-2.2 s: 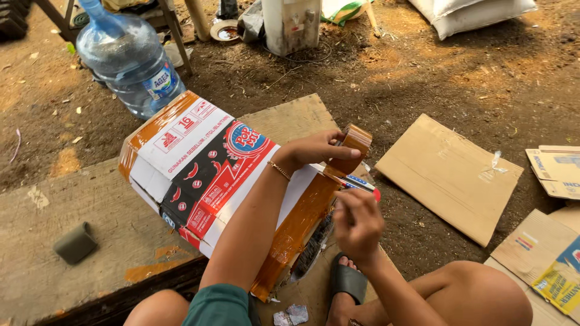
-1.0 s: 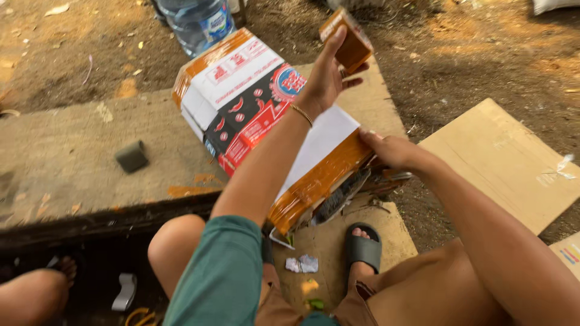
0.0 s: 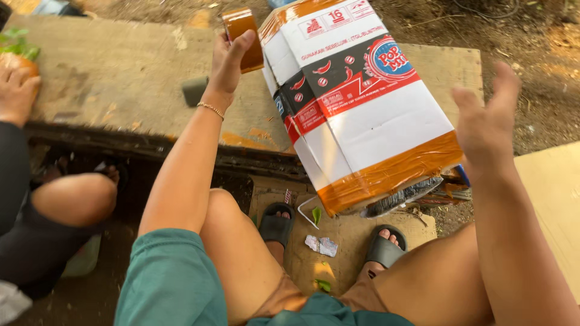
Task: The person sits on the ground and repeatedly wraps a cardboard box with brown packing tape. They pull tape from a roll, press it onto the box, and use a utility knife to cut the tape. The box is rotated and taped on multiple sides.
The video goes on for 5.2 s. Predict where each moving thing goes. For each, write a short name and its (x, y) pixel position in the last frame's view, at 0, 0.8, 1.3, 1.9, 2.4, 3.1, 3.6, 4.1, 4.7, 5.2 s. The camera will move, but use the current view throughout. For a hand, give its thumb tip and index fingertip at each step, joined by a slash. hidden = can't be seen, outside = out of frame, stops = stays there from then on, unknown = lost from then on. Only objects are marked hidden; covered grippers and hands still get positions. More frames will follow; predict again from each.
white and red Pop Mie cardboard box: (353, 104) (340, 93) (336, 95) (335, 98) (343, 99) (350, 98) (350, 98) (355, 99) (350, 97) (350, 97)
roll of brown packing tape: (243, 40) (234, 33) (214, 51) (216, 54) (212, 65) (196, 126) (184, 103) (197, 81) (269, 77) (280, 67)
left hand: (252, 36)/(241, 28) (218, 24)/(242, 21) (199, 47)/(223, 43) (202, 46)/(217, 40) (198, 57)/(212, 53) (182, 122)/(205, 108) (194, 122)/(180, 83) (199, 96)/(202, 72) (296, 102)/(247, 61) (316, 92)/(248, 47)
right hand: (456, 95)/(493, 71) (388, 173)/(409, 173) (433, 161)/(418, 156) (408, 176)/(407, 175) (444, 174)/(435, 170) (472, 150)/(488, 143) (373, 59)/(374, 50) (309, 47)/(329, 43) (313, 54)/(323, 33) (317, 107)/(330, 67)

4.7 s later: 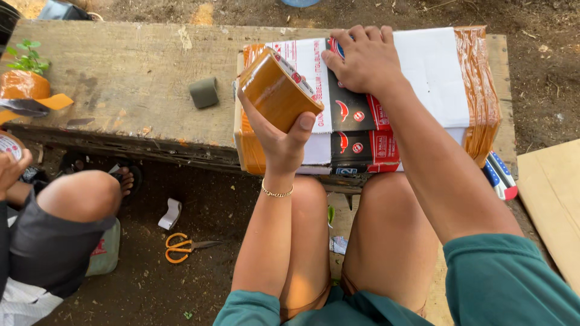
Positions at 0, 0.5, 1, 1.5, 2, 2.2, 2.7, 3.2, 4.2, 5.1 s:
roll of brown packing tape: (280, 91) (291, 80) (399, 80) (390, 75) (371, 100) (365, 94) (360, 100) (364, 105) (369, 108) (364, 109)
left hand: (310, 119)/(256, 73) (331, 104)/(257, 59) (404, 128)/(378, 33) (349, 56)/(353, 48) (370, 108)/(373, 81) (358, 92)/(361, 76) (330, 75)/(342, 62) (350, 94)/(346, 82) (353, 94)/(351, 82) (335, 85)/(335, 84)
right hand: (325, 55)/(335, 31) (330, 113)/(343, 70) (410, 133)/(400, 77) (407, 88)/(394, 79) (383, 99)/(375, 93) (366, 120)/(364, 92) (365, 127)/(361, 83) (371, 131)/(365, 88) (378, 129)/(370, 89) (368, 139)/(370, 107)

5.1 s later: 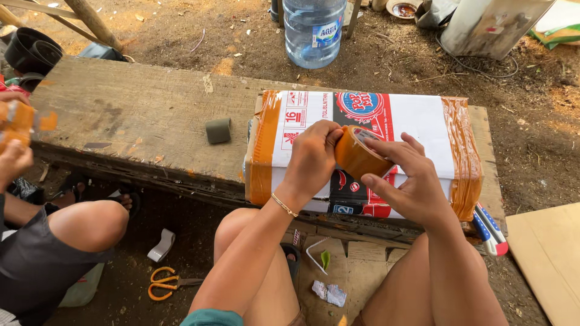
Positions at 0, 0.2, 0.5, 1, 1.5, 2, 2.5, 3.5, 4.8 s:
roll of brown packing tape: (364, 154) (386, 173) (409, 165) (384, 172) (395, 178) (398, 178) (382, 170) (375, 151) (355, 161)
left hand: (340, 132)/(340, 131) (347, 132)/(352, 136) (341, 131)/(359, 142) (352, 153)/(347, 141) (356, 161)/(358, 152) (348, 160)/(343, 133) (338, 149)/(328, 142) (351, 148)/(354, 141) (311, 126)/(323, 134)
right hand: (367, 181)/(369, 152) (394, 182)/(388, 173) (449, 163)/(412, 156) (397, 179)/(411, 188) (421, 186)/(426, 195) (417, 182)/(421, 189) (406, 170)/(407, 182) (345, 176)/(357, 165) (349, 196)/(361, 170)

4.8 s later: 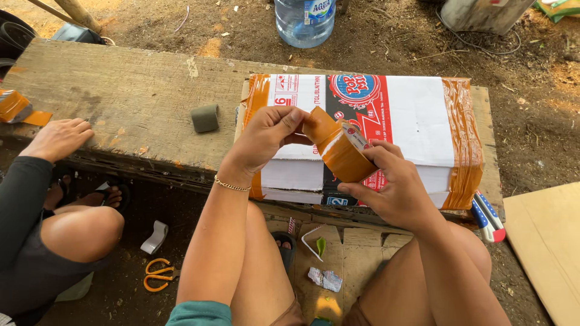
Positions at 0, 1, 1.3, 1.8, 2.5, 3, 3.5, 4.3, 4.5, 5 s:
roll of brown packing tape: (349, 152) (365, 121) (363, 115) (357, 92) (363, 88) (362, 88) (367, 93) (371, 141) (371, 180) (362, 224)
left hand: (300, 116)/(314, 123) (364, 50)/(355, 54) (370, 40)/(358, 47) (362, 55)/(350, 59) (339, 55)/(332, 49) (371, 51)/(363, 86) (337, 31)/(338, 32) (342, 212)/(338, 138) (343, 216)/(337, 136) (334, 209)/(332, 137)
right hand: (342, 190)/(355, 161) (365, 122)/(357, 127) (356, 115)/(354, 108) (360, 85)/(362, 74) (365, 89)/(365, 77) (363, 91)/(362, 83) (371, 92)/(359, 97) (377, 124)/(367, 134) (380, 165)/(367, 169) (366, 217)/(355, 222)

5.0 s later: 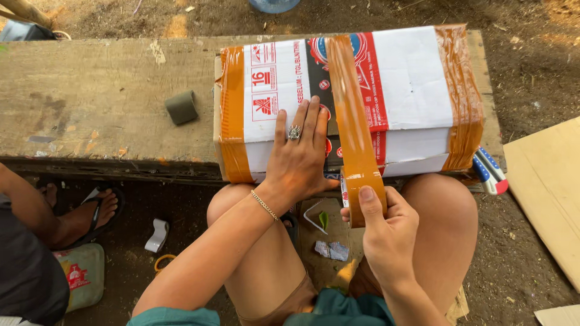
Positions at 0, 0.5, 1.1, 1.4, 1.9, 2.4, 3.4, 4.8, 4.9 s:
white and red Pop Mie cardboard box: (349, 106) (349, 106) (349, 106) (349, 106) (349, 106) (349, 106) (349, 106) (340, 129) (340, 135)
roll of brown packing tape: (364, 197) (358, 215) (351, 213) (348, 210) (346, 208) (349, 212) (346, 204) (349, 230) (349, 235)
left hand: (334, 184)/(321, 109) (333, 182)/(320, 109) (333, 182)/(319, 109) (338, 181)/(320, 109) (371, 194)/(344, 108) (393, 54)/(344, 14) (315, 171)/(339, 123) (287, 194)/(299, 181) (286, 200)/(299, 187)
right hand: (367, 190)/(356, 196) (360, 211)/(350, 215) (354, 211)/(344, 215) (351, 206)/(343, 210) (349, 207)/(341, 210) (350, 205)/(341, 210) (348, 200)/(340, 204) (350, 224)/(342, 228) (351, 230)/(342, 234)

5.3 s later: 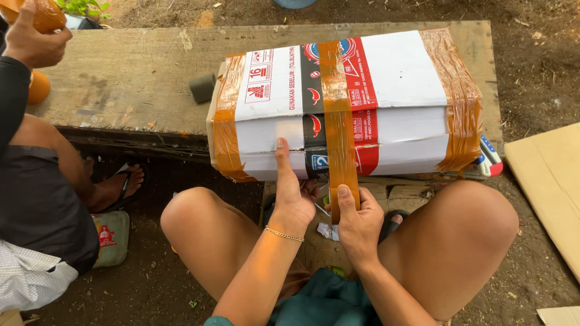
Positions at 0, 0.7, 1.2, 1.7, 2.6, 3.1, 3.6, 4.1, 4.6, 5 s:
white and red Pop Mie cardboard box: (343, 105) (345, 82) (340, 50) (333, 30) (331, 30) (330, 32) (332, 32) (330, 28) outside outside
roll of brown packing tape: (343, 199) (347, 141) (341, 66) (335, 6) outside (326, 71) (324, 101) (330, 86) (330, 88) (333, 83)
left hand: (277, 143)/(302, 150) (267, 83)/(297, 103) (282, 83)/(288, 90) (302, 68)/(286, 52) (312, 70)/outside (312, 71)/outside (311, 65)/outside (310, 62)/outside outside (268, 111)/(251, 111)
right hand: (342, 187)/(336, 193) (340, 114)/(336, 126) (337, 22)/(329, 42) outside outside (329, 41)/(317, 58) (332, 76)/(322, 82) (332, 71)/(325, 78) stops

